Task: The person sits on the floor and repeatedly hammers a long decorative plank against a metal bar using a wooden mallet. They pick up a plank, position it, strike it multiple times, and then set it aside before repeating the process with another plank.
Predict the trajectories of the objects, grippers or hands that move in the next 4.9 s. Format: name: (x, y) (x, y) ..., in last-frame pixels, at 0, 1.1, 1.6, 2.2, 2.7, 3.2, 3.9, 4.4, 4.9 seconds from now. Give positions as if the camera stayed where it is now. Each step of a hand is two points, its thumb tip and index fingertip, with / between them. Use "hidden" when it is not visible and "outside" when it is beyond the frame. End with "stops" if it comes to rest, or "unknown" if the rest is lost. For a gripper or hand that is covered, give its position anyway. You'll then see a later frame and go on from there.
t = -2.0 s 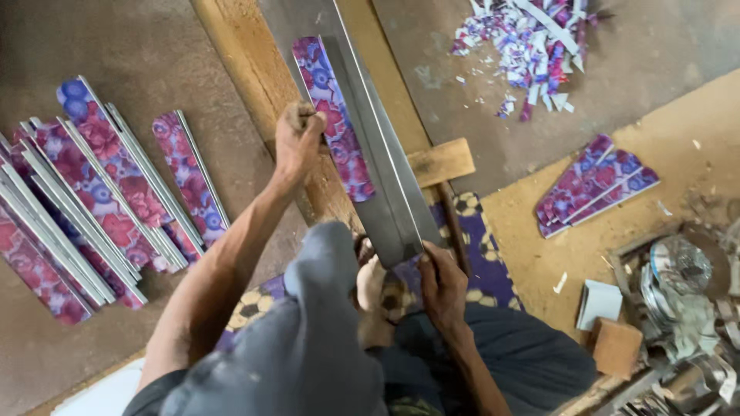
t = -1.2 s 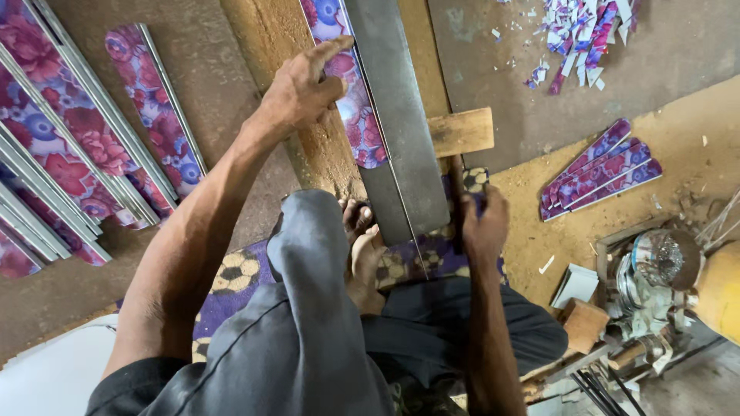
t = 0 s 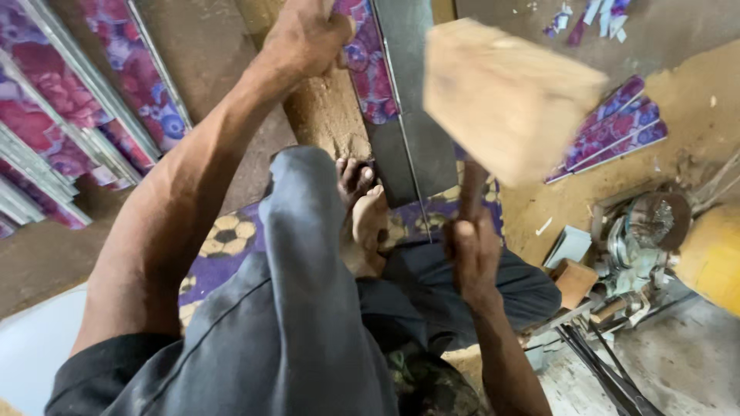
wooden mallet: (499, 110) (478, 116) (455, 144) (515, 160) (478, 121) (444, 75) (489, 51) (463, 41) (438, 102)
purple floral plank: (370, 58) (364, 60) (370, 71) (376, 88) (383, 104) (390, 121) (390, 119) (389, 115) (385, 120)
thin metal rod: (400, 116) (398, 116) (400, 116) (403, 114) (399, 99) (411, 127) (415, 133) (413, 131) (410, 143)
left hand: (340, 26)/outside (335, 22)/outside (347, 39)/outside outside/(332, 7) (342, 21)/outside (348, 39)/outside (348, 40)/outside (349, 37)/outside (343, 27)/(347, 7)
right hand: (463, 212)/(452, 217) (444, 218)/(443, 203) (454, 235)/(448, 247) (469, 245)/(458, 227) (469, 228)/(451, 229) (460, 196)/(446, 207) (458, 173)/(446, 182) (464, 181)/(454, 190) (466, 223)/(452, 225)

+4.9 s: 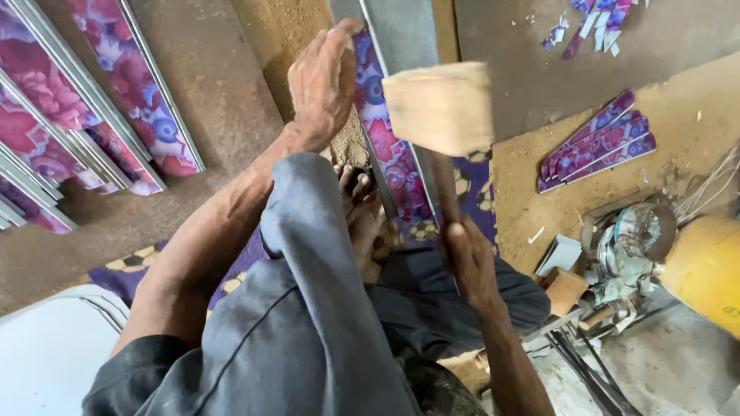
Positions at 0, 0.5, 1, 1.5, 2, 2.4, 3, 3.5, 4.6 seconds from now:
wooden mallet: (439, 116) (515, 209) (452, 194) (486, 203) (555, 182) (454, 85) (518, 115) (665, 159) outside
purple floral plank: (388, 133) (384, 126) (370, 100) (378, 110) (385, 120) (387, 119) (390, 124) (483, 41) (442, 52)
thin metal rod: (413, 156) (411, 144) (397, 108) (402, 119) (408, 128) (413, 139) (399, 105) (488, 127) (457, 161)
left hand: (349, 40)/(354, 20) (341, 39)/(344, 30) (313, 6)/(310, 5) unknown
right hand: (467, 236)/(451, 238) (477, 273)/(461, 267) (476, 282)/(469, 281) (478, 272)/(467, 268) (479, 243)/(478, 226) (465, 202)/(463, 196) (457, 211)/(467, 207) (506, 224)/(498, 233) (529, 118)/(520, 122)

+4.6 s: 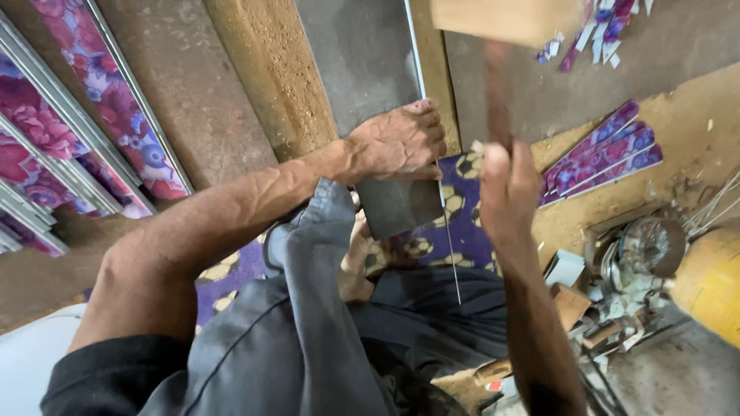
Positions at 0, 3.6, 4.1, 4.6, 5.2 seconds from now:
wooden mallet: (499, 29) (649, 215) (540, 105) (533, 87) (666, 180)
right hand: (499, 153)/(495, 153) (507, 257)/(501, 247) (505, 227)/(502, 217) (449, 199)/(455, 188) (507, 220)/(499, 198)

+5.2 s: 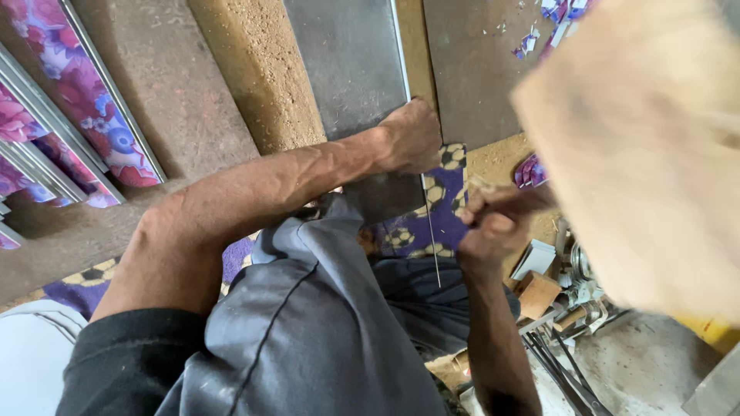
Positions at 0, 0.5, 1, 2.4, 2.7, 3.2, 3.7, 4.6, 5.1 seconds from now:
wooden mallet: (636, 162) (495, 25) (598, 47) (478, 76) (505, 80) (489, 106) (444, 139) stops
purple floral plank: (404, 75) (407, 70) (406, 66) (393, 98) (391, 100) (393, 102) (380, 65) outside (412, 299)
thin metal rod: (421, 173) (423, 171) (424, 173) (422, 152) (422, 154) (424, 157) (406, 52) outside (270, 85)
left hand: (414, 157)/(403, 151) (425, 155)/(419, 147) (425, 159)/(415, 153) (384, 114)/(377, 24) (385, 116)/(373, 27) (385, 114)/(377, 25) (387, 116)/(377, 28) outside unknown
right hand: (492, 201)/(483, 182) (484, 153)/(477, 149) (489, 138)/(481, 133) (489, 117)/(470, 123) (492, 157)/(476, 166) (489, 203)/(475, 208) (465, 234)/(462, 231) (439, 58)/(434, 64) (437, 328)/(438, 324)

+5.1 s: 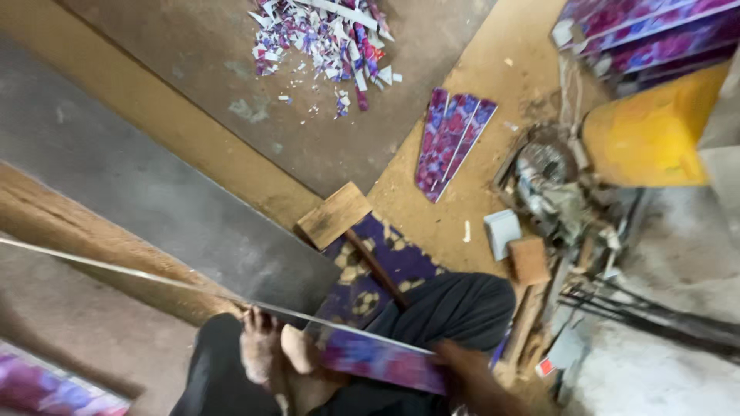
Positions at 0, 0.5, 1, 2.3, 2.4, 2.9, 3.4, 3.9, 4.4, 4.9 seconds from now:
wooden mallet: (338, 217) (338, 217) (338, 217) (338, 217) (338, 217) (338, 217) (345, 214) (292, 200) (290, 222) (288, 253)
purple floral plank: (387, 361) (439, 166) stops
purple floral plank: (24, 376) (24, 376) (24, 376) (138, 305) (135, 285) (144, 275) (139, 270) (133, 254) stops
thin metal rod: (173, 283) (187, 256) (201, 228) (226, 233) (202, 225) (199, 222) (210, 241) (219, 246) (235, 255) (223, 249)
right hand: (436, 366)/(437, 361) (482, 250)/(482, 238) (357, 323)/(355, 318) (352, 344)/(345, 331) (340, 337)/(333, 322) (320, 313)/(325, 300) (364, 275)/(375, 265) (341, 288)/(351, 282) (337, 308)/(344, 311) (354, 328)/(359, 333)

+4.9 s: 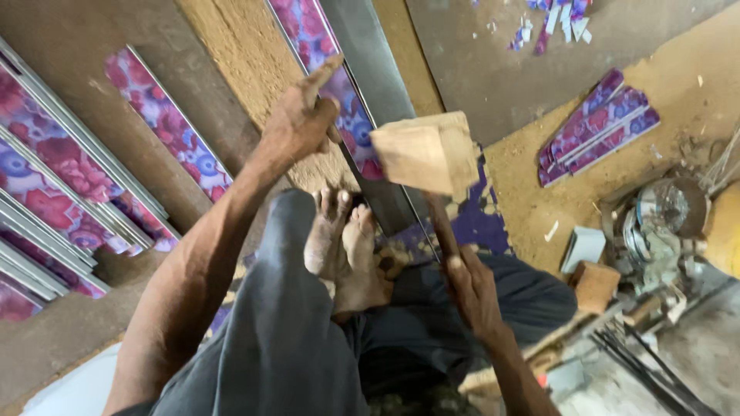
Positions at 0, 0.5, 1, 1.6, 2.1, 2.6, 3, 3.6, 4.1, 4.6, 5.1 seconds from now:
wooden mallet: (425, 158) (438, 171) (454, 177) (451, 160) (506, 186) (434, 158) (485, 152) (485, 118) (415, 89) (405, 76) (465, 53)
purple floral plank: (332, 81) (340, 92) (341, 95) (343, 115) (362, 120) (356, 122) (366, 137) (368, 149) stops
thin metal rod: (372, 121) (376, 129) (381, 142) (369, 117) (374, 109) (365, 112) (381, 138) (380, 145) (384, 154) stops
left hand: (329, 105)/(338, 53) (326, 107)/(335, 56) (327, 110)/(335, 59) (301, 55)/(283, 11) (309, 58)/(287, 28) (304, 49)/(304, 30) (316, 70)/(315, 41) (319, 79)/(317, 46) (318, 78)/(309, 41) stops
right hand: (456, 262)/(448, 268) (455, 260)/(447, 263) (454, 264)/(448, 250) (465, 256)/(453, 266) (482, 269)/(463, 268) (467, 255)/(453, 260) (473, 254)/(456, 258) (469, 229)/(454, 236) (445, 206)/(437, 218) (437, 192)/(432, 202) (447, 187)/(436, 198)

